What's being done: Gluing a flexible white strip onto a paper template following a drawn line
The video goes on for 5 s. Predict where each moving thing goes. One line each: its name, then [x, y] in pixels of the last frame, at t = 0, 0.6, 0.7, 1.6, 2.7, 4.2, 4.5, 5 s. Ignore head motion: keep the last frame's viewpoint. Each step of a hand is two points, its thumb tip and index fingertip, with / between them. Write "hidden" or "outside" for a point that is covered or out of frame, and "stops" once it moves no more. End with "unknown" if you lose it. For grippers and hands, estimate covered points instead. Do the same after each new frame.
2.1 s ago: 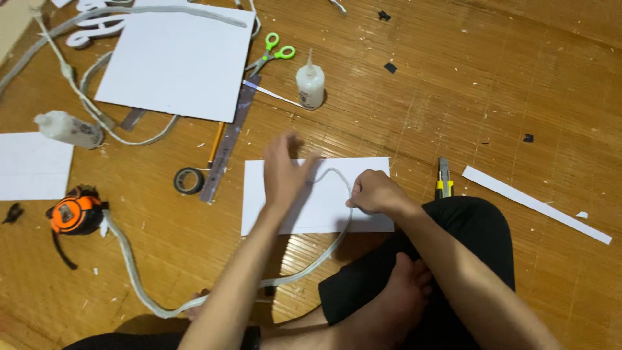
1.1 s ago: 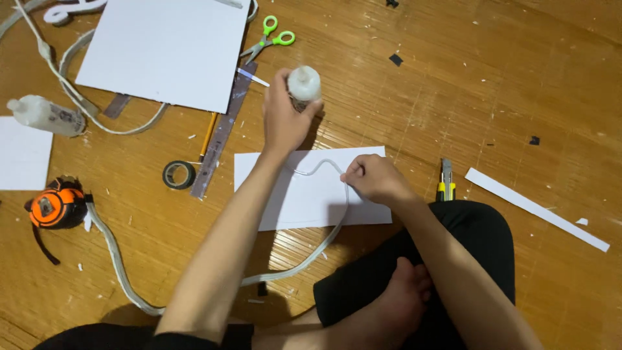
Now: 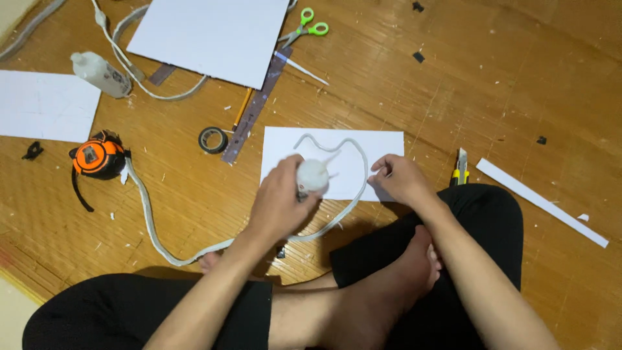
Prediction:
small glue bottle with long nozzle: [312, 178] [324, 194] [324, 194] [330, 194] [329, 197] [288, 99] stops
flexible white strip: [324, 230] [337, 218] [337, 218] [342, 215] [344, 213] [338, 220] [368, 186] [357, 192]
left hand: [320, 198]/[304, 161] [323, 213]/[316, 182] [324, 213]/[317, 183] [329, 210]/[325, 179] [331, 213]/[325, 181] [313, 114]/[270, 75] [363, 207]/[358, 204] [349, 198]/[347, 198]
right hand: [377, 179]/[374, 171] [365, 189]/[368, 179] [367, 188]/[368, 178] [369, 190]/[369, 179] [371, 190]/[370, 178] [388, 153]/[379, 150] [377, 169]/[370, 173] [371, 181]/[369, 178]

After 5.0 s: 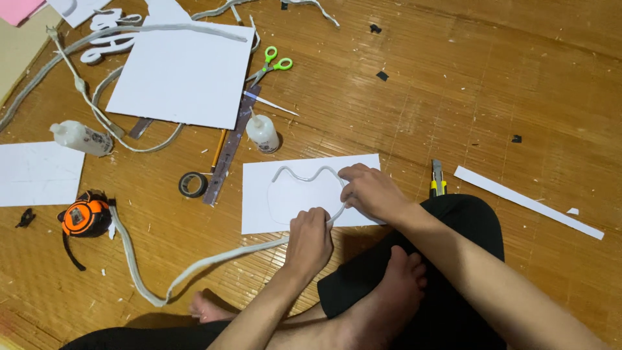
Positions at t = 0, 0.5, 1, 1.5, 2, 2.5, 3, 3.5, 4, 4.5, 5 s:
flexible white strip: [334, 218] [331, 212] [330, 212] [279, 231] [277, 232] [287, 229] [274, 232] [267, 235] stops
left hand: [329, 225]/[326, 225] [322, 220]/[321, 224] [317, 222]/[320, 228] [329, 217]/[333, 216] [325, 220]/[330, 214] [335, 208]/[340, 210] [320, 216]/[325, 217] [321, 216]/[319, 216] [322, 219]/[312, 214] stops
right hand: [348, 205]/[345, 202] [341, 204]/[341, 206] [340, 203]/[344, 207] [341, 202]/[342, 207] [355, 196]/[352, 192] [348, 207]/[346, 212] [339, 208]/[343, 214] [347, 208]/[347, 207] [355, 190]/[349, 181] [332, 182]/[329, 168] [331, 180]/[335, 172]

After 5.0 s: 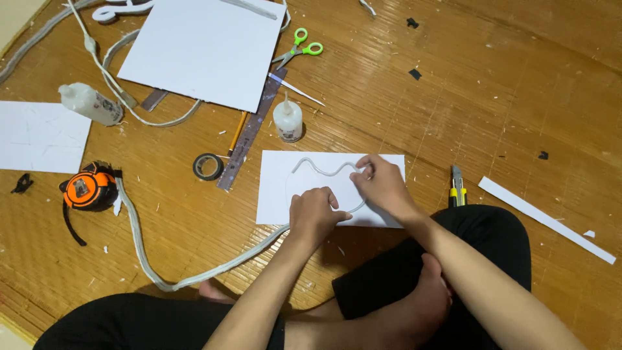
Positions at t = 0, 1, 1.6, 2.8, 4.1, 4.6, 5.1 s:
flexible white strip: [283, 229] [290, 221] [324, 219] [340, 215] [293, 224] stops
left hand: [344, 215]/[336, 208] [350, 209]/[352, 206] [330, 176]/[329, 176] [330, 170]/[332, 172] [349, 189]/[336, 185] [355, 204]/[333, 183] [356, 206]/[335, 181]
right hand: [354, 177]/[359, 169] [365, 200]/[365, 204] [350, 168]/[345, 165] [360, 164]/[353, 157] [361, 169]/[351, 157] [360, 168]/[355, 157] [373, 173]/[371, 161]

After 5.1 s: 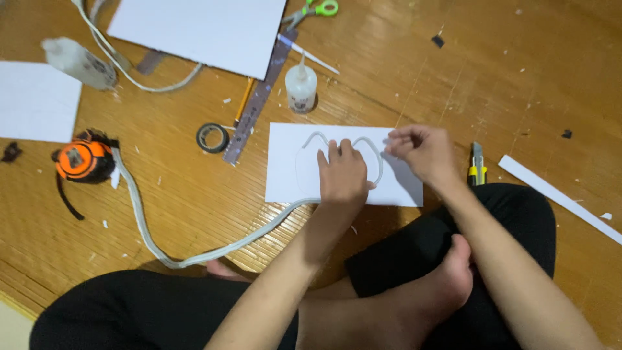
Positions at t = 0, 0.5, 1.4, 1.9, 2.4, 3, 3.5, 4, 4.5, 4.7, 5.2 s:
small glue bottle with long nozzle: [301, 87] [301, 87] [301, 87] [301, 87] [304, 93] [297, 187] [308, 195] [313, 194] [302, 195] [297, 196] [276, 187]
flexible white strip: [304, 201] [336, 200] [327, 196] [318, 206] [313, 202] [308, 216] [316, 215] [317, 214] [312, 217] stops
white paper template with drawn outline: [311, 165] [311, 165] [311, 165] [350, 171] [349, 165] stops
left hand: [372, 183]/[351, 157] [326, 202]/[318, 174] [302, 204]/[303, 193] [325, 173]/[304, 155] [325, 113]/[302, 77] [290, 209]/[289, 176] [298, 216]/[302, 187] [303, 214]/[308, 183] [289, 214]/[296, 185] [284, 215]/[291, 185] [265, 206]/[270, 172]
right hand: [391, 148]/[389, 135] [395, 160]/[392, 149] [384, 186]/[390, 184] [375, 190]/[362, 194] [364, 190]/[353, 190] [367, 207]/[360, 209] [363, 215]/[353, 210] [365, 217]/[353, 209] [364, 217]/[352, 209] [365, 217]/[353, 208] [363, 213]/[353, 202]

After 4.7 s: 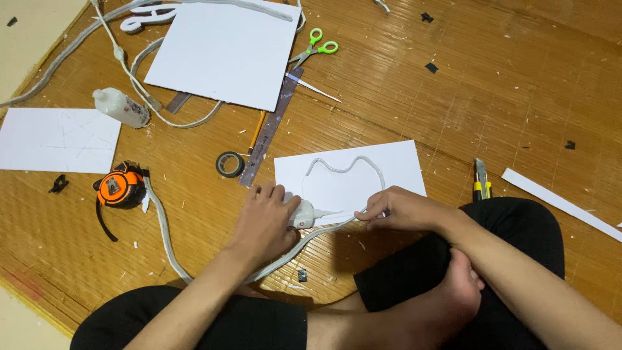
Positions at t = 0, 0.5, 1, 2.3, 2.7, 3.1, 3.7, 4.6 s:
small glue bottle with long nozzle: [303, 214] [283, 206] [241, 179] stops
flexible white strip: [317, 232] [315, 230] [317, 226] [338, 211] [342, 210] [340, 211] [343, 211] [339, 215]
left hand: [290, 232]/[296, 204] [272, 223]/[276, 192] [257, 196]/[233, 168] [316, 222]/[319, 211] [325, 219]/[323, 216] [331, 225]/[324, 222] [335, 210]/[336, 207] [333, 210]/[333, 214]
right hand: [367, 231]/[356, 223] [365, 228]/[355, 218] [371, 201]/[369, 197] [364, 211]/[369, 209] [364, 208]/[371, 211] [364, 209]/[373, 212] [362, 206]/[370, 213] [354, 240]/[373, 233]

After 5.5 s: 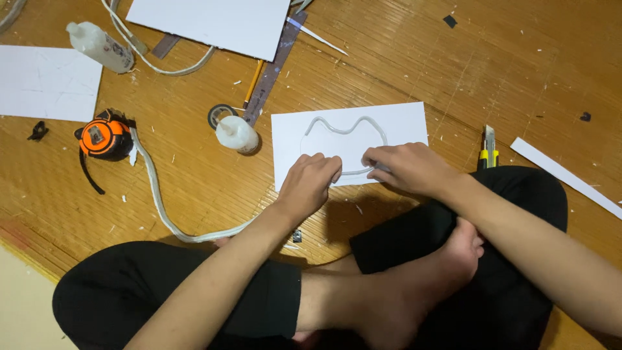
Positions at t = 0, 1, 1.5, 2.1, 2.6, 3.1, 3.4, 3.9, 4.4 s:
flexible white strip: [348, 173] [346, 173] [348, 172] [345, 173] [344, 173] [349, 178] [352, 179] [341, 162] [340, 162]
white paper template with drawn outline: [349, 146] [349, 146] [349, 146] [349, 146] [349, 146] [353, 150] [360, 147] [363, 132] [360, 131]
left hand: [332, 172]/[334, 179] [330, 170]/[332, 178] [330, 172]/[333, 178] [330, 168]/[333, 176] [337, 176]/[334, 172] [341, 181]/[337, 179] [343, 180]/[342, 178] [330, 165]/[327, 163] [328, 165]/[326, 164]
right hand: [372, 176]/[366, 159] [351, 179]/[377, 147] [373, 194]/[377, 173] [361, 181]/[355, 171] [356, 176]/[355, 172] [358, 177]/[365, 175] [363, 176]/[367, 177] [371, 156]/[370, 154] [362, 160]/[356, 159]

